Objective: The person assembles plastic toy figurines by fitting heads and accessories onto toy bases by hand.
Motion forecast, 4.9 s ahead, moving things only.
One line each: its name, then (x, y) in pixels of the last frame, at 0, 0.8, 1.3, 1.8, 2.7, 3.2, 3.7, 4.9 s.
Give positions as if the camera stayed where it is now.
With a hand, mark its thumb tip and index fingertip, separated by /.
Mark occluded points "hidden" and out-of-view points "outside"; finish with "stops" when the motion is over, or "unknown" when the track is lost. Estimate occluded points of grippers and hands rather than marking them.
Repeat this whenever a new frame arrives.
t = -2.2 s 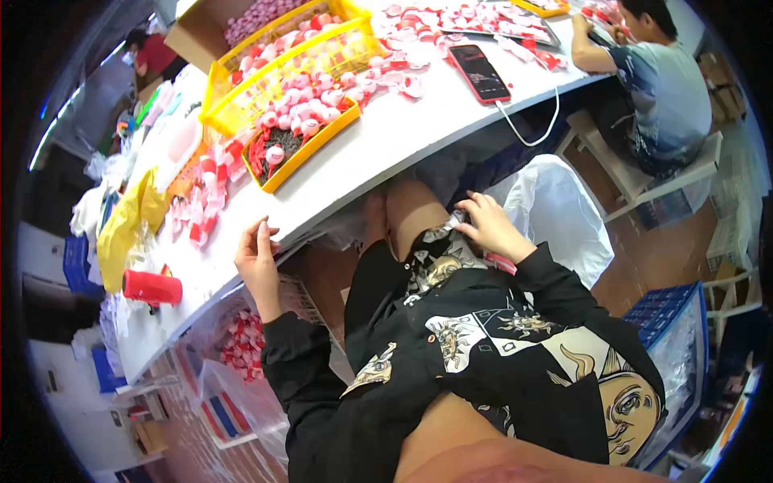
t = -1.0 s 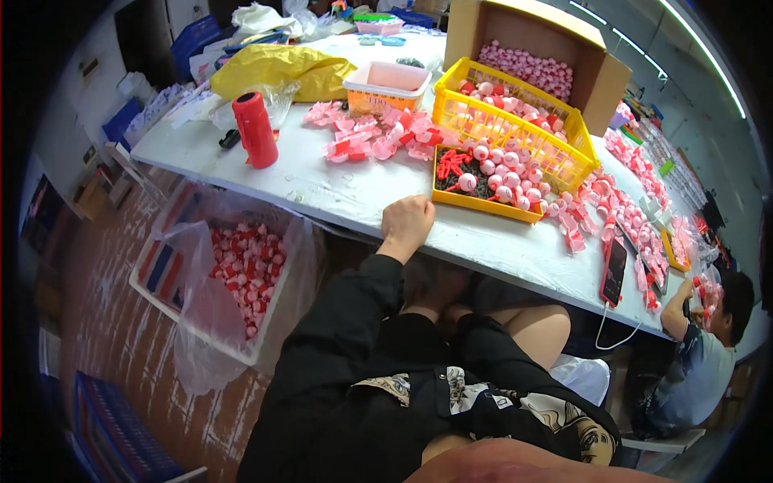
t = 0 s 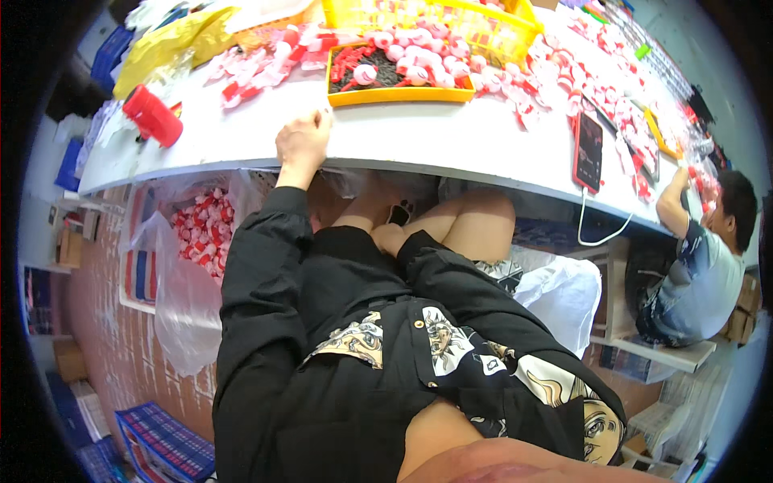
pink pig-shaped toy shell: (527, 114) (527, 114) (527, 114) (527, 114) (527, 114) (527, 114) (527, 114) (486, 144)
left hand: (328, 113)/(320, 123) (323, 123)/(312, 134) (506, 281)/(527, 248) (503, 394)/(502, 385) outside unknown
right hand: (375, 244)/(377, 242) (378, 219)/(374, 211) (557, 22)/(564, 13) (704, 67)/(706, 65) (102, 307)/(108, 293) (197, 229)/(205, 230) (262, 316)/(269, 302) (478, 170)/(508, 144)

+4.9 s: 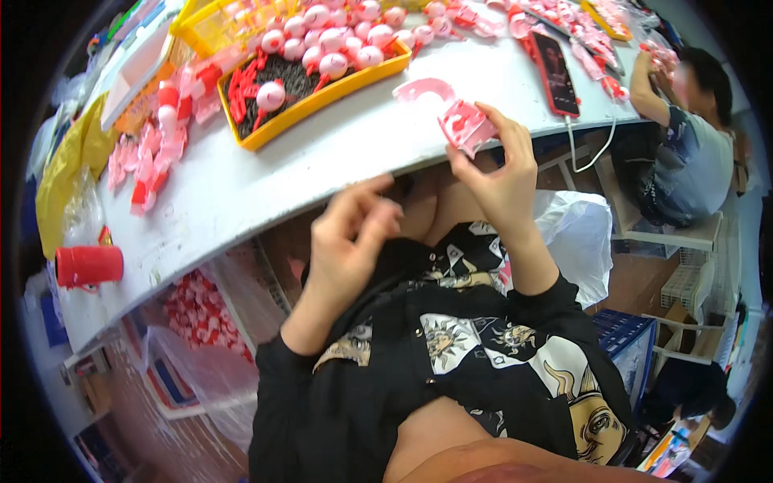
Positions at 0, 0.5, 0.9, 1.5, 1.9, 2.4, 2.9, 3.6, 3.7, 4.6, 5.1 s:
pink pig-shaped toy shell: (457, 117) (358, 225) (373, 245) (390, 219) (405, 208) (379, 225) (372, 229) (366, 232) (368, 240) (384, 228) (382, 230)
pink ball head with red stem: (271, 95) (271, 95) (271, 95) (271, 91) (227, 113) (250, 239) (252, 242) (247, 238) (244, 242) (272, 208) (279, 203)
left hand: (389, 211)/(388, 184) (327, 192)/(331, 192) (360, 208)/(366, 198) (279, 94)/(268, 71) (245, 123)/(223, 106) (264, 241)/(240, 231) (256, 243)/(239, 230) (244, 240)/(238, 224) (236, 245)/(231, 222) (291, 217)/(253, 193) (302, 215)/(266, 184)
right hand: (457, 150)/(481, 108) (378, 255)/(380, 199) (400, 218)/(350, 246) (423, 200)/(373, 207) (435, 192)/(392, 199) (408, 206)/(361, 213) (400, 207)/(356, 223) (396, 212)/(352, 226) (395, 216)/(352, 233) (410, 209)/(367, 227) (410, 210)/(367, 221)

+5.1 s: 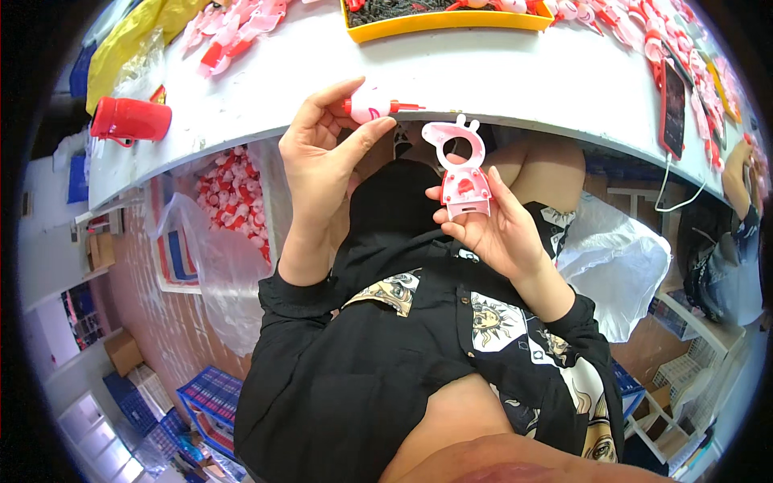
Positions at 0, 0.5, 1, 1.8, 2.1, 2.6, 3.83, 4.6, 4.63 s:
pink pig-shaped toy shell: (463, 176) (467, 178) (469, 176) (472, 180) (470, 182) (471, 180) (471, 180) (486, 176) (486, 176)
pink ball head with red stem: (370, 105) (252, 109) (221, 109) (451, 146) (461, 155) (471, 149) (469, 150) (484, 140) (484, 141)
left hand: (390, 126)/(363, 80) (260, 112)/(252, 90) (246, 115)/(239, 101) (454, 168)/(440, 123) (463, 171)/(455, 128) (470, 164)/(467, 124) (463, 191)/(471, 178) (472, 188)/(486, 173) (471, 188)/(485, 173)
right hand: (498, 168)/(450, 160) (501, 170)/(450, 169) (505, 170)/(452, 161) (506, 172)/(451, 171) (505, 173)/(447, 177) (508, 172)/(453, 178) (498, 174)/(462, 173) (512, 184)/(467, 160) (512, 184)/(467, 159)

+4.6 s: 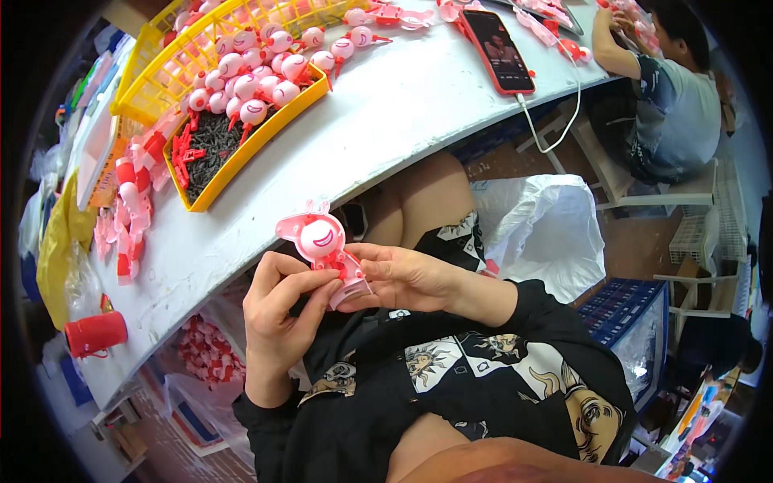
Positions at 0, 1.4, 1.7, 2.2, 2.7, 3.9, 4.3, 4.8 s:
pink pig-shaped toy shell: (339, 264) (334, 260) (334, 258) (333, 254) (344, 231) (353, 219) stops
pink ball head with red stem: (320, 238) (318, 232) (319, 229) (318, 226) (337, 204) (348, 191) stops
left hand: (332, 283)/(329, 269) (327, 277)/(323, 263) (328, 275)/(325, 262) (324, 271)/(319, 254) (212, 138)/(210, 131) (233, 90)/(227, 83) (267, 67)/(269, 59) (267, 64)/(265, 62)
right hand: (363, 256)/(326, 254) (360, 258)/(325, 250) (359, 255)/(327, 247) (360, 249)/(327, 244) (381, 228)/(340, 225) (391, 219)/(349, 212) unknown

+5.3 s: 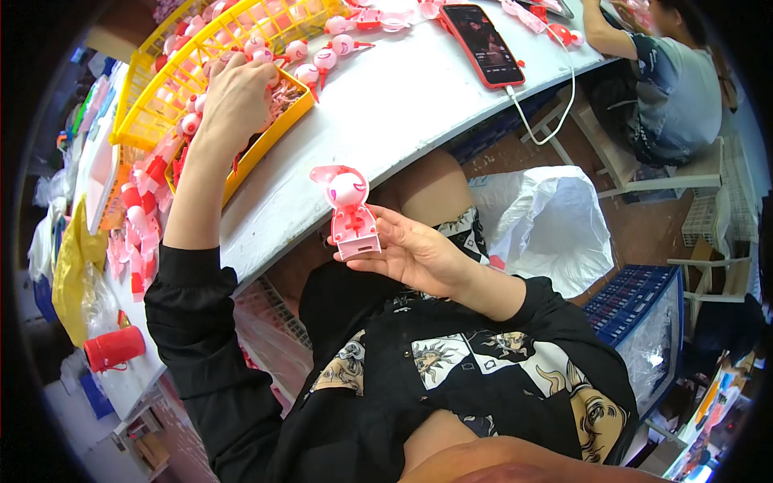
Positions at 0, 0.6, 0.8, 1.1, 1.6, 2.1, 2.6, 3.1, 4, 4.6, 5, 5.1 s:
pink pig-shaped toy shell: (351, 217) (349, 223) (348, 224) (345, 228) (359, 209) (357, 217) (353, 226) (359, 207) (376, 190) (387, 179) stops
pink ball head with red stem: (347, 190) (344, 196) (343, 198) (339, 201) (354, 181) (349, 189) (342, 199) (353, 180) (374, 164) (387, 154) stops
left hand: (269, 90)/(270, 85) (283, 99)/(275, 93) (275, 98)/(269, 91) (262, 81)/(259, 70) (313, 198)/(316, 183) (324, 226)/(329, 210) (318, 247)/(329, 221) (268, 177)/(279, 145) (263, 95)/(275, 82) (369, 95)/(361, 75) (269, 57)/(264, 50) (218, 69)/(208, 63)

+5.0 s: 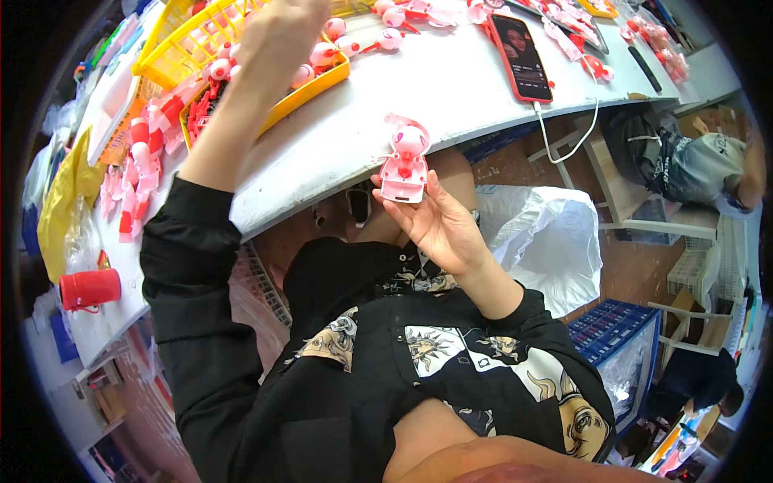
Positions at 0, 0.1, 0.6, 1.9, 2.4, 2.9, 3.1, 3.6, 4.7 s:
pink pig-shaped toy shell: (405, 167) (401, 167) (396, 167) (390, 175) (390, 175) (387, 177) (386, 177) (384, 179) (395, 171)
pink ball head with red stem: (408, 141) (406, 143) (400, 140) (392, 149) (390, 149) (388, 151) (387, 152) (385, 153) (397, 146)
left hand: (312, 21)/(309, 13) (256, 22)/(247, 15) (343, 45)/(333, 41) (319, 57)/(318, 55) (325, 52)/(318, 50) (322, 52)/(318, 51) (322, 54)/(322, 52) (318, 50)/(313, 46) (336, 130)/(343, 126)
right hand: (430, 172)/(396, 164) (428, 171)/(394, 163) (427, 171)/(394, 163) (421, 178)/(384, 172) (419, 178)/(382, 173) unknown

